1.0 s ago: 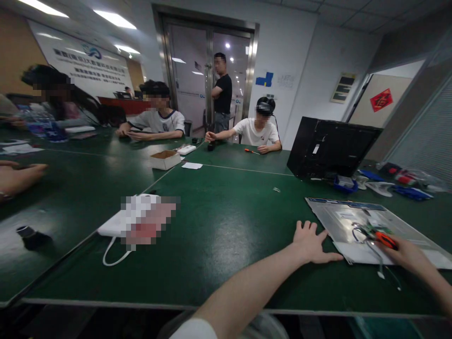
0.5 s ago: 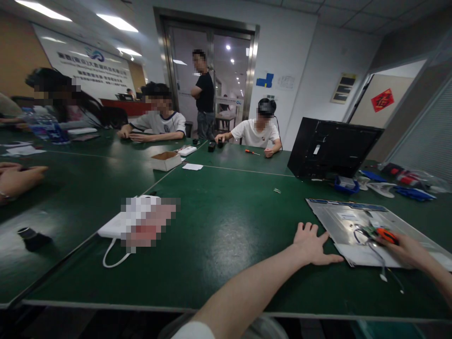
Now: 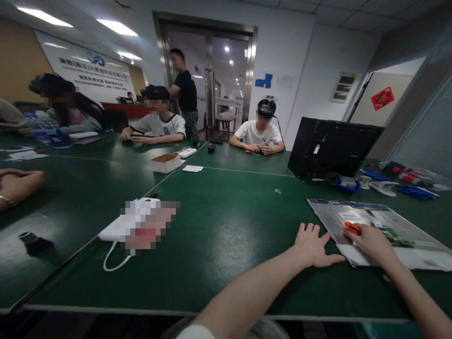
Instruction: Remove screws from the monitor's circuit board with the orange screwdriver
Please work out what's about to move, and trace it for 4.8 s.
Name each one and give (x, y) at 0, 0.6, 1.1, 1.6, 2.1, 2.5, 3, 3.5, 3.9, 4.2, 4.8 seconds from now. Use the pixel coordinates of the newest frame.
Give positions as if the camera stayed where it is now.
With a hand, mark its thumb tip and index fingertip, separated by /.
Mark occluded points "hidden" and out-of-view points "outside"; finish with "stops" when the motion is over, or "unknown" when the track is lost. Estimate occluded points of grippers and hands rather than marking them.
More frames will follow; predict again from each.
orange-handled screwdriver: (355, 229) (356, 229) (403, 236) (367, 240) (272, 280) (213, 302) (308, 245) (303, 258) (296, 255) (287, 249) (272, 247)
silver monitor panel: (378, 233) (387, 231) (403, 226) (386, 232) (322, 249) (280, 255) (250, 259) (243, 249) (234, 247) stops
left hand: (347, 259)/(329, 233) (330, 264)/(317, 249) (334, 331)/(323, 286) (286, 320)/(288, 282) (245, 266)/(252, 248) (235, 255)/(240, 245) (215, 262)/(212, 241) (208, 242)/(203, 228) (198, 244)/(195, 230) (195, 248)/(199, 240) (194, 249)/(200, 246)
right hand: (344, 228)/(349, 235) (345, 224)/(361, 239) (387, 226)/(402, 241) (352, 231)/(372, 248) (259, 284)/(267, 256) (196, 326)/(217, 298) (301, 247)/(299, 235) (297, 256)/(301, 247) (289, 254)/(293, 246) (282, 251)/(279, 244) (271, 252)/(268, 253)

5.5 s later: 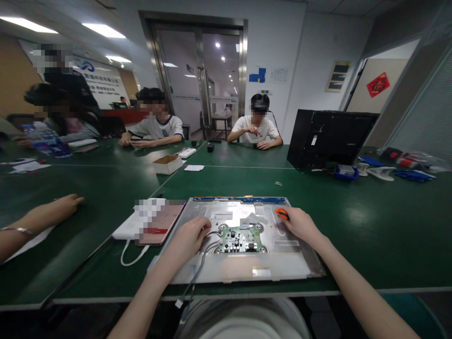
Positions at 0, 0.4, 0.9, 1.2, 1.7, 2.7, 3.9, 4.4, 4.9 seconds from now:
orange-handled screwdriver: (283, 215) (280, 212) (262, 207) (246, 206) (232, 211) (234, 251) (255, 215) (256, 223) (248, 230)
green circuit board with cables: (240, 239) (240, 239) (240, 239) (240, 239) (240, 239) (229, 239) (238, 216) (239, 227) (237, 240)
left hand: (207, 228)/(210, 232) (212, 218)/(217, 221) (213, 223)/(217, 226) (216, 219)/(220, 223) (218, 217)/(220, 218) (221, 217)/(221, 218) (236, 211)/(224, 223) unknown
right hand: (284, 218)/(279, 215) (280, 215)/(279, 216) (261, 211)/(261, 212) (244, 212)/(246, 212) (231, 217)/(230, 216) (237, 252)/(233, 244) (245, 216)/(247, 211) (249, 236)/(253, 228) (243, 250)/(243, 231)

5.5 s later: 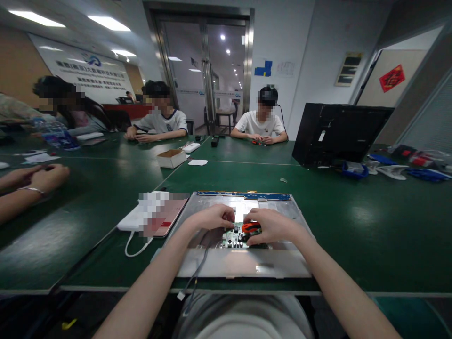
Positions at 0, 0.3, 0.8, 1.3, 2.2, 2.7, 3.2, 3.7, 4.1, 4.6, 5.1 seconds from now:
orange-handled screwdriver: (251, 228) (256, 220) (277, 188) (265, 199) (263, 201) (262, 199) (261, 199) (261, 198) (260, 198) (262, 187) (238, 185)
left hand: (234, 229)/(231, 226) (234, 221)/(231, 222) (219, 209)/(220, 209) (221, 210)/(223, 213) (233, 223)/(227, 221) (229, 224)/(228, 224) stops
right hand: (247, 246)/(245, 228) (248, 234)/(248, 222) (262, 179)/(261, 191) (259, 179)/(252, 200) (261, 178)/(254, 197) (261, 177)/(254, 195) (260, 178)/(254, 196) (260, 178)/(254, 196) (258, 179)/(254, 196) (255, 182)/(262, 190) (233, 186)/(244, 168)

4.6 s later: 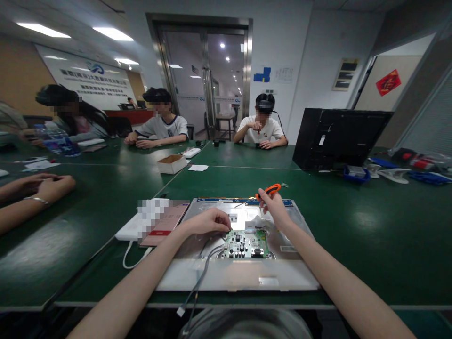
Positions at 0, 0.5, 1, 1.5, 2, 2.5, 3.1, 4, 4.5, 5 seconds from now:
orange-handled screwdriver: (264, 194) (240, 193) (235, 199) stops
right hand: (257, 189)/(264, 197) (235, 193)/(245, 175) (231, 204)/(236, 184) (231, 205)/(236, 185) (227, 207)/(233, 186) (230, 210)/(230, 184) (228, 209)/(230, 187) (231, 210)/(233, 186) stops

